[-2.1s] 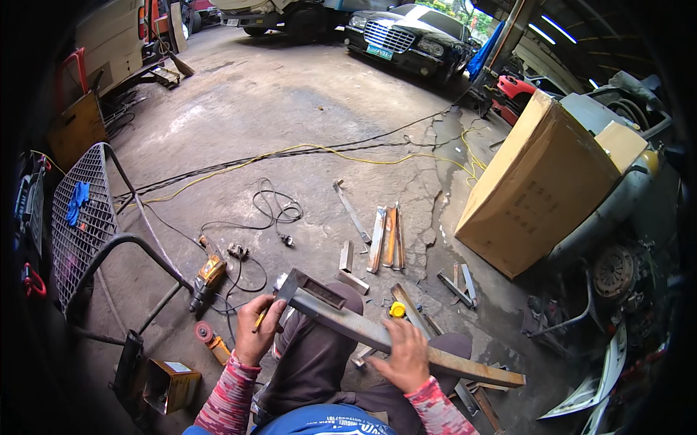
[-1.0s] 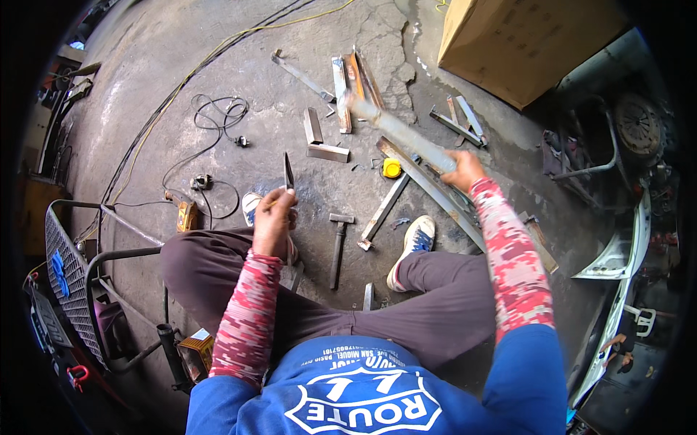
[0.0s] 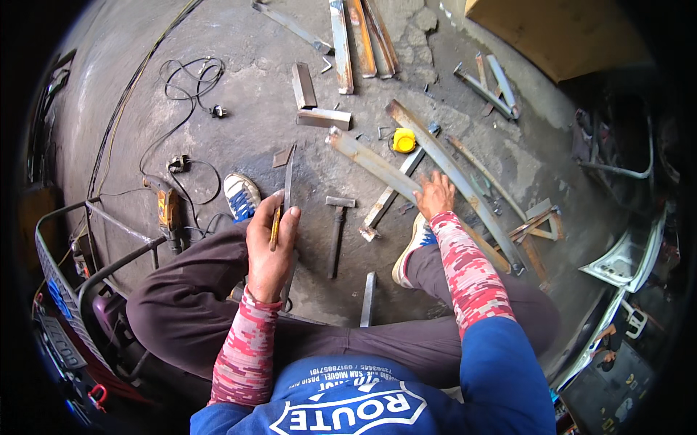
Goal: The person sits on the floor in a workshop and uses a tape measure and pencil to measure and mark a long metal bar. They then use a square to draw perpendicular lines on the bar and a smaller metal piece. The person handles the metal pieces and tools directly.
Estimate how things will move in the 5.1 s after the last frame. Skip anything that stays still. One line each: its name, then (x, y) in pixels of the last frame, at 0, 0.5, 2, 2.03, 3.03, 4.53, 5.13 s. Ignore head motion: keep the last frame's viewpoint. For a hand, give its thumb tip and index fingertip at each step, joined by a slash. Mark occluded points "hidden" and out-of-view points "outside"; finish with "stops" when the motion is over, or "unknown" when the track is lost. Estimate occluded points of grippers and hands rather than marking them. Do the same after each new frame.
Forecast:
long rusty angle bar: (423, 196) (413, 205) (413, 205) (413, 205) (426, 222) (415, 217) (409, 215)
steel try square: (289, 183) (347, 153) (342, 215) (345, 212) (304, 149) (326, 175) (370, 193)
yellow pencil: (274, 228) (327, 202) (338, 232) (340, 231) hidden (312, 181) (358, 199)
left hand: (296, 211)/(289, 196) (342, 195)/(326, 179) (341, 237)/(335, 224) (343, 235)/(336, 222) (336, 157)/(330, 149) (340, 163)/(346, 152) (375, 175)/(382, 164)
right hand: (414, 194)/(423, 174) (452, 190)/(465, 160) (498, 188)/(505, 146) (515, 179)/(520, 140) (431, 239)/(439, 225) (446, 228)/(441, 225) (463, 243)/(448, 247)

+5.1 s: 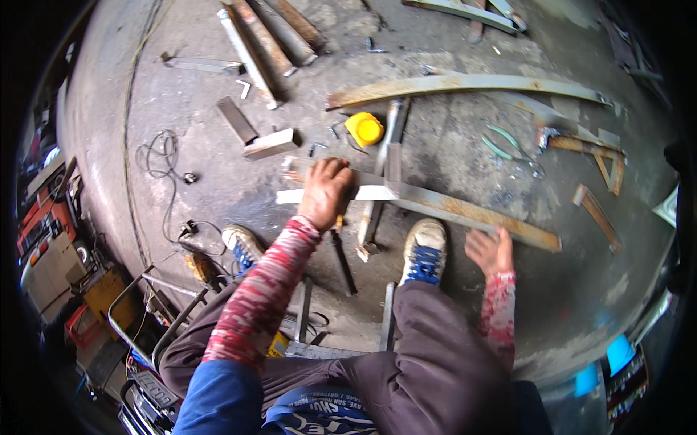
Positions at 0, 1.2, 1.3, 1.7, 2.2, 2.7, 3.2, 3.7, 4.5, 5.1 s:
long rusty angle bar: (425, 202) (408, 200) (416, 200) (423, 201) (409, 200) stops
steel try square: (368, 192) (310, 90) (304, 89) stops
yellow pencil: (340, 220) (285, 130) (279, 149) (319, 169) (318, 126) (324, 123) stops
yellow tape measure: (364, 129) (364, 129) (364, 129) (364, 129) (369, 118) (350, 90) stops
yellow angle grinder: (274, 346) (274, 346) (274, 346) hidden hidden hidden (290, 274) (297, 269) (87, 231) (213, 38)
left hand: (346, 187)/(350, 172) (281, 102)/(275, 86) (276, 122)/(270, 111) (307, 149)/(306, 134) (369, 116)/(346, 117) (181, 278)/(176, 257) (234, 325)/(242, 322) (292, 288)/(293, 293) (140, 415)/(105, 389) (200, 399)/(84, 349)
right hand: (499, 225)/(484, 229) (422, 153)/(433, 135) (410, 202)/(418, 176) (411, 212)/(412, 185) (421, 247)/(422, 233) (468, 220)/(466, 212) (590, 248)/(590, 217) outside (173, 434)/(129, 368) unknown

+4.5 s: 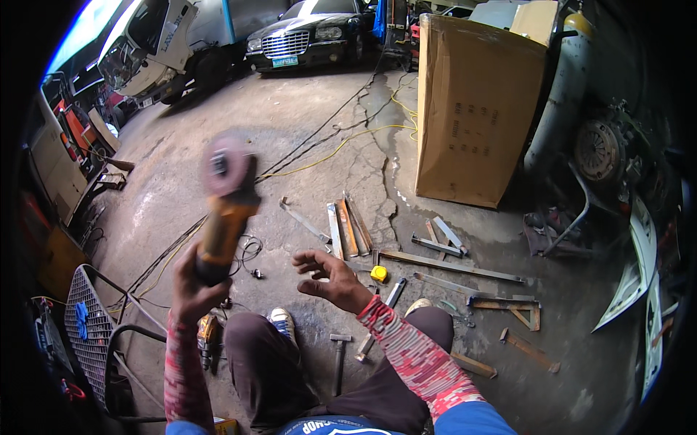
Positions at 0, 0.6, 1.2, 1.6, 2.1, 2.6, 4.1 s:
yellow angle grinder: (223, 217) (378, 219) (320, 265) (333, 287) (331, 290) (319, 319) (324, 337)
left hand: (228, 280)/(218, 247) (358, 269)/(346, 226) (328, 308)/(307, 291) (337, 324)/(315, 307) (323, 331)/(305, 312) (319, 351)/(296, 341) (321, 351)/(306, 340)
right hand: (297, 285)/(295, 257) (384, 225)/(369, 214) (327, 258)/(321, 265) (351, 268)/(337, 274) (312, 292)/(322, 291) (304, 320)/(305, 330) (313, 329)/(316, 333)

